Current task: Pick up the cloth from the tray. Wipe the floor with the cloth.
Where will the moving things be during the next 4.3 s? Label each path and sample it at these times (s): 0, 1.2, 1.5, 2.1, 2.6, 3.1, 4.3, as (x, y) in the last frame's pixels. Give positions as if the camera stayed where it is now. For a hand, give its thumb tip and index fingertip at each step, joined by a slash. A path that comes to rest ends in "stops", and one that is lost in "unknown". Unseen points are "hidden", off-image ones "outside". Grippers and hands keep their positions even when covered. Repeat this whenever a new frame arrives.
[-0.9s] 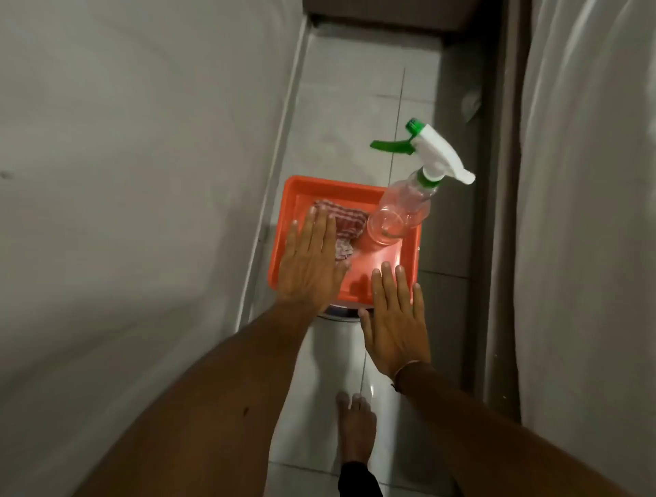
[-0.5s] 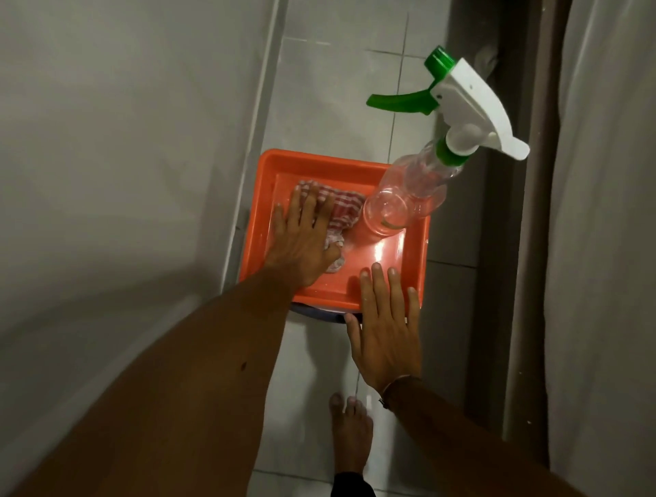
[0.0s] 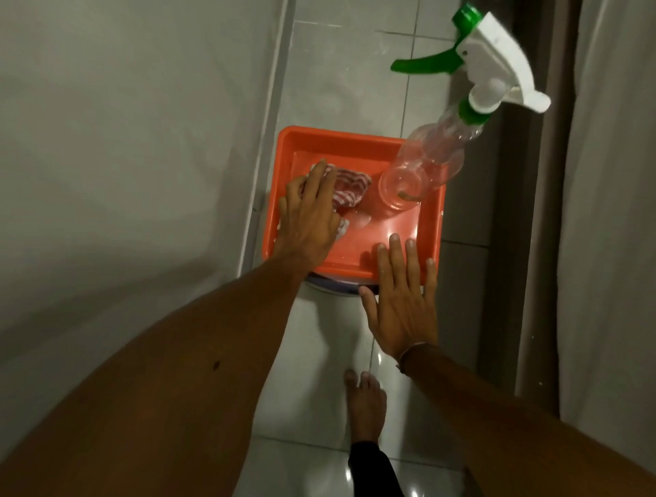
red and white checkered cloth: (337, 197) (266, 369) (266, 358) (254, 395) (244, 464) (257, 369) (250, 440)
left hand: (338, 221)/(326, 172) (281, 384)/(268, 356) (283, 363)/(268, 333) (258, 395)/(250, 373) (253, 461)/(241, 437) (263, 372)/(255, 343) (262, 441)/(247, 415)
right hand: (365, 286)/(388, 244) (319, 399)/(340, 372) stops

